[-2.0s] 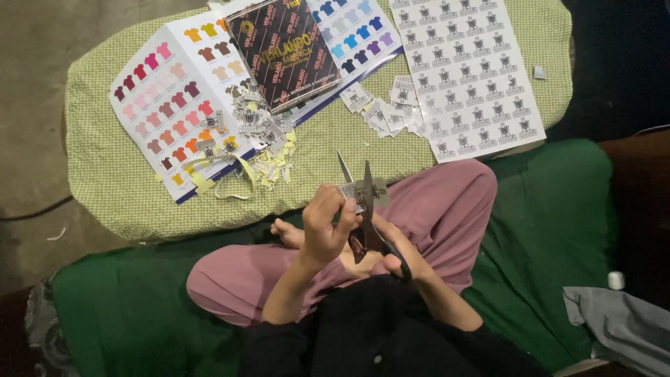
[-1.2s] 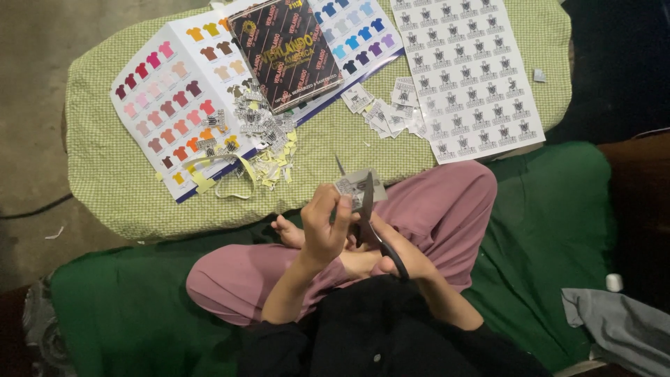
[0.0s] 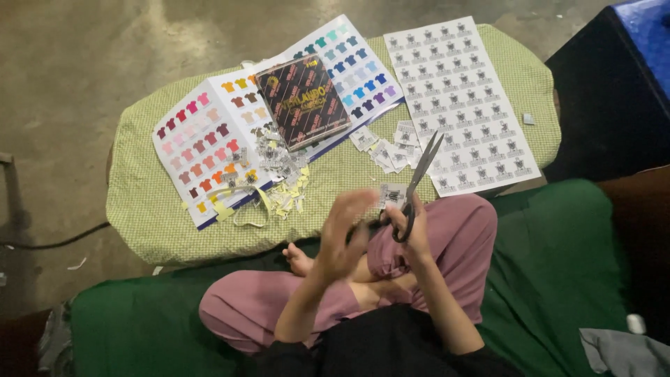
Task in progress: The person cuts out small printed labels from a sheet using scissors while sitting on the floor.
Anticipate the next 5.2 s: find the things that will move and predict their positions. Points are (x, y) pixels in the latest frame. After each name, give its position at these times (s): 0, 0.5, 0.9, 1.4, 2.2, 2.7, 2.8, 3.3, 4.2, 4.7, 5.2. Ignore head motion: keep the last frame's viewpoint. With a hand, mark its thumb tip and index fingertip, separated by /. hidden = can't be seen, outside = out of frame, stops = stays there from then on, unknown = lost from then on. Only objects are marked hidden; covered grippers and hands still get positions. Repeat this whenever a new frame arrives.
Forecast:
black-handled scissors: (411, 191) (402, 194) (389, 201) (416, 183) (371, 215) (370, 220) (371, 220) (365, 227) (364, 235) stops
small printed label: (393, 196) (382, 200) (377, 204) (374, 201) (357, 193) (357, 196) (358, 198) (352, 203) (351, 211) (352, 214) (352, 218)
left hand: (376, 235)/(377, 209) (311, 289)/(286, 306) (371, 198)/(372, 203) (372, 195)/(379, 204) (356, 191)/(354, 206) (357, 197)/(354, 216) (359, 198)/(353, 219) (358, 203)/(351, 223) (356, 212)/(360, 219) (363, 213)/(358, 231) (362, 219)/(359, 236)
right hand: (387, 207)/(398, 193) (377, 209)/(388, 196) (372, 218)/(380, 185) (384, 202)/(399, 180) (368, 242)/(356, 207) (376, 248)/(356, 213) (377, 252)/(355, 216) (367, 261)/(347, 235) (367, 269)/(349, 249) (366, 272)/(353, 255) (375, 277)/(352, 255)

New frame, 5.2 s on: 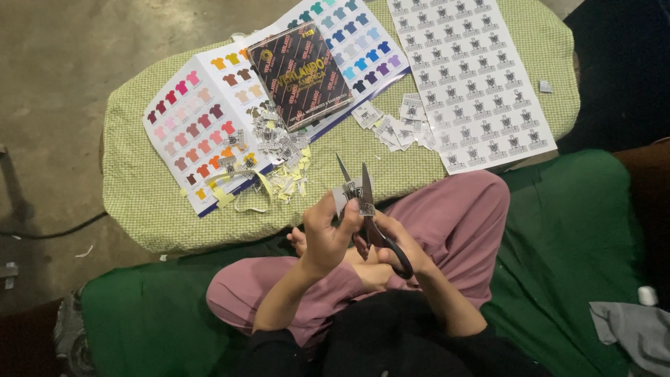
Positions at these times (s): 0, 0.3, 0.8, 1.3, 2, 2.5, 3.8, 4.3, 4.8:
black-handled scissors: (368, 220) (368, 221) (370, 221) (370, 224) (369, 225) (372, 220) (393, 171) (422, 175) (378, 218)
small printed label: (352, 198) (351, 200) (356, 203) (353, 203) (352, 204) (357, 208) (364, 185) (375, 185) (354, 198)
left hand: (362, 199)/(360, 217) (361, 200)/(360, 217) (357, 204)/(358, 209) (357, 204)/(356, 214) (356, 203)/(356, 216) (350, 197)/(348, 208) (353, 179)/(349, 187) (375, 185)/(367, 189) (356, 194)/(345, 205)
right hand: (378, 257)/(354, 237) (378, 259)/(355, 236) (381, 259)/(356, 224) (381, 260)/(362, 224) (378, 265)/(354, 238) (387, 258)/(369, 241) (364, 193)/(375, 166) (379, 196)/(388, 178) (389, 256)/(366, 226)

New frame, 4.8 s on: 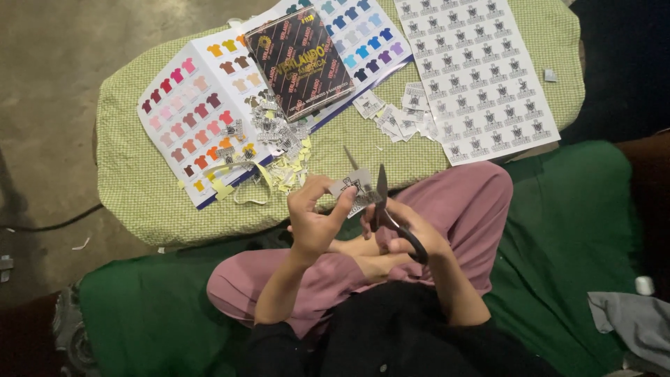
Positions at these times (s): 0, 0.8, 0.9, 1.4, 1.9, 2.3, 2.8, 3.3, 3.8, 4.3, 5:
black-handled scissors: (379, 210) (372, 212) (372, 212) (371, 212) (371, 214) (370, 214) (366, 209) (365, 212) (364, 211) (364, 210) (406, 160)
right hand: (390, 250)/(366, 218) (378, 254)/(364, 231) (378, 255)/(363, 232) (378, 251)/(360, 233) (381, 255)/(359, 230) (379, 251)/(361, 234) (367, 254)/(355, 229) (368, 251)/(344, 227) (369, 247)/(346, 232) (370, 247)/(351, 236) (369, 189)/(385, 167)

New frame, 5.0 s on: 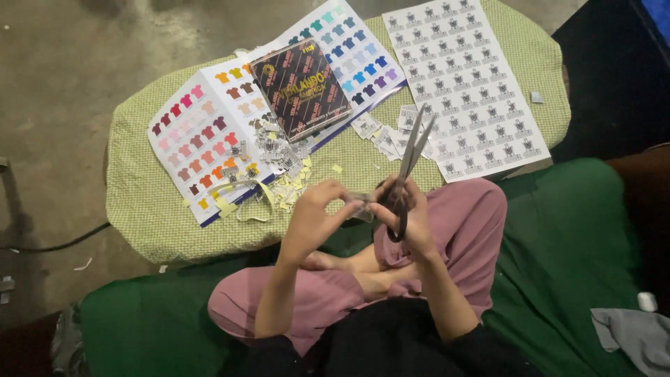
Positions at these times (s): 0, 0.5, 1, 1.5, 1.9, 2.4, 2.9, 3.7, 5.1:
black-handled scissors: (402, 178) (420, 170) (374, 203) (358, 220) stops
small printed label: (361, 202) (368, 186) (332, 180) (335, 196) stops
left hand: (361, 204)/(348, 206) (367, 188)/(365, 193) (328, 179)/(328, 201) (334, 190)/(328, 216) (333, 195)/(332, 218) (332, 195)/(336, 216) (331, 196)/(334, 217) (334, 196)/(333, 219) (335, 198)/(329, 222)
right hand: (368, 206)/(383, 185) (382, 189)/(404, 174) (372, 240)/(359, 207) (362, 266)/(345, 235) (364, 268)/(343, 235) (371, 268)/(340, 232) (374, 269)/(341, 230) (373, 268)/(342, 230) (371, 265)/(345, 242)

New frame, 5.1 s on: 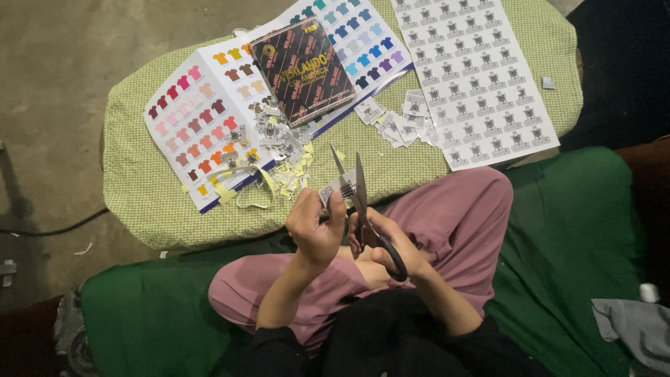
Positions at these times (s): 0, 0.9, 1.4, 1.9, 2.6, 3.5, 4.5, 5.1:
small printed label: (337, 191) (335, 192) (334, 194) (340, 202) (349, 213) (359, 213) stops
left hand: (338, 187)/(330, 212) (336, 190)/(329, 214) (343, 196)/(343, 195) (356, 202)/(352, 212) (359, 205)/(343, 221) (361, 210)/(350, 232) (362, 206)/(355, 226) (361, 207)/(357, 223)
right hand: (374, 257)/(347, 232) (373, 257)/(346, 231) (380, 260)/(355, 235) (394, 264)/(347, 227) (394, 266)/(345, 223) (393, 262)/(348, 216) (380, 261)/(342, 220) (377, 262)/(337, 224)

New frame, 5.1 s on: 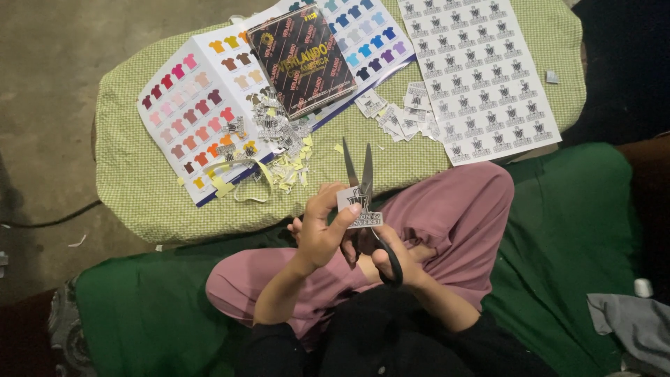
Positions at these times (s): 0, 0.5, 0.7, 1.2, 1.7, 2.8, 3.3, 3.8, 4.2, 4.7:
black-handled scissors: (365, 210) (364, 211) (363, 212) (361, 214) (361, 212) (360, 205) (359, 203) (362, 200) (370, 179) (355, 128)
small printed label: (357, 207) (351, 208) (348, 208) (336, 207) (330, 204) (336, 191) (332, 188) (340, 178) (348, 162) (328, 117)
left hand: (361, 203)/(356, 219) (354, 203)/(350, 214) (349, 202)/(346, 214) (338, 196)/(328, 219) (356, 236)/(338, 202) (349, 190)/(356, 201) (343, 183)/(351, 194) (349, 179)/(352, 188) (364, 161)/(356, 175) (343, 120)/(342, 134)
right hand: (377, 258)/(336, 219) (383, 259)/(342, 226) (382, 259)/(343, 223) (382, 262)/(348, 236) (378, 261)/(347, 237) (377, 249)/(334, 203) (374, 243)/(337, 204) (377, 233)/(342, 203) (381, 208)/(356, 190) (370, 148)/(347, 147)

